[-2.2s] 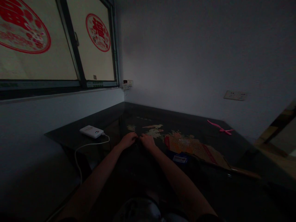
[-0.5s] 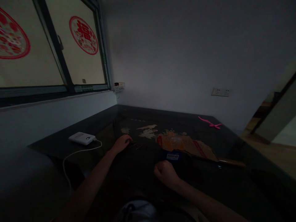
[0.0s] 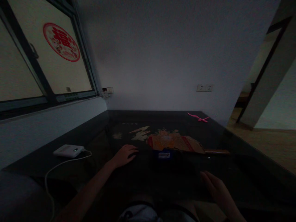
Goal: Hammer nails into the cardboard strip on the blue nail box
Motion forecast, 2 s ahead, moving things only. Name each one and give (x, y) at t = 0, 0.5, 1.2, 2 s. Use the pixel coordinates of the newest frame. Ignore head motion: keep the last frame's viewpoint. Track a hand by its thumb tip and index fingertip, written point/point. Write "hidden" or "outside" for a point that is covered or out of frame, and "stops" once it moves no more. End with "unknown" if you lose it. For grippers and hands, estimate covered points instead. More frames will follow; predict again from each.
wooden-handled hammer: (208, 152) (208, 152) (202, 152) (194, 164)
brown and red cardboard strip: (175, 143) (175, 143) (181, 142) (173, 136)
blue nail box: (164, 156) (164, 156) (165, 155) (161, 150)
left hand: (135, 156)/(139, 152) (131, 149)/(134, 148) (170, 156)/(174, 135) (166, 149)/(169, 130)
right hand: (200, 175)/(201, 184) (222, 162)/(216, 155) (225, 160)/(218, 153) (220, 186)/(211, 178)

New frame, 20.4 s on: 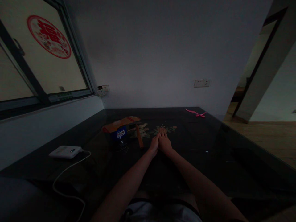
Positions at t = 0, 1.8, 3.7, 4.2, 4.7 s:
wooden-handled hammer: (140, 136) (140, 136) (149, 133) (184, 141) (195, 149)
brown and red cardboard strip: (121, 124) (121, 124) hidden (133, 122) (142, 126)
blue nail box: (120, 134) (120, 134) hidden (131, 134) (138, 137)

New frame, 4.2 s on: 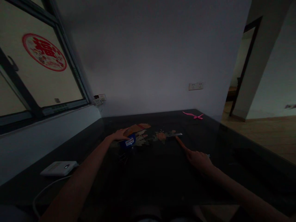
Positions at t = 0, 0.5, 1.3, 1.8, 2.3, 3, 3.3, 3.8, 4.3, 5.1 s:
wooden-handled hammer: (183, 146) (195, 154) stops
brown and red cardboard strip: (131, 130) (140, 133) (159, 139) stops
blue nail box: (129, 142) (137, 146) (153, 153) stops
right hand: (187, 155)/(183, 147) (199, 164)/(194, 154) (200, 166)/(195, 157) stops

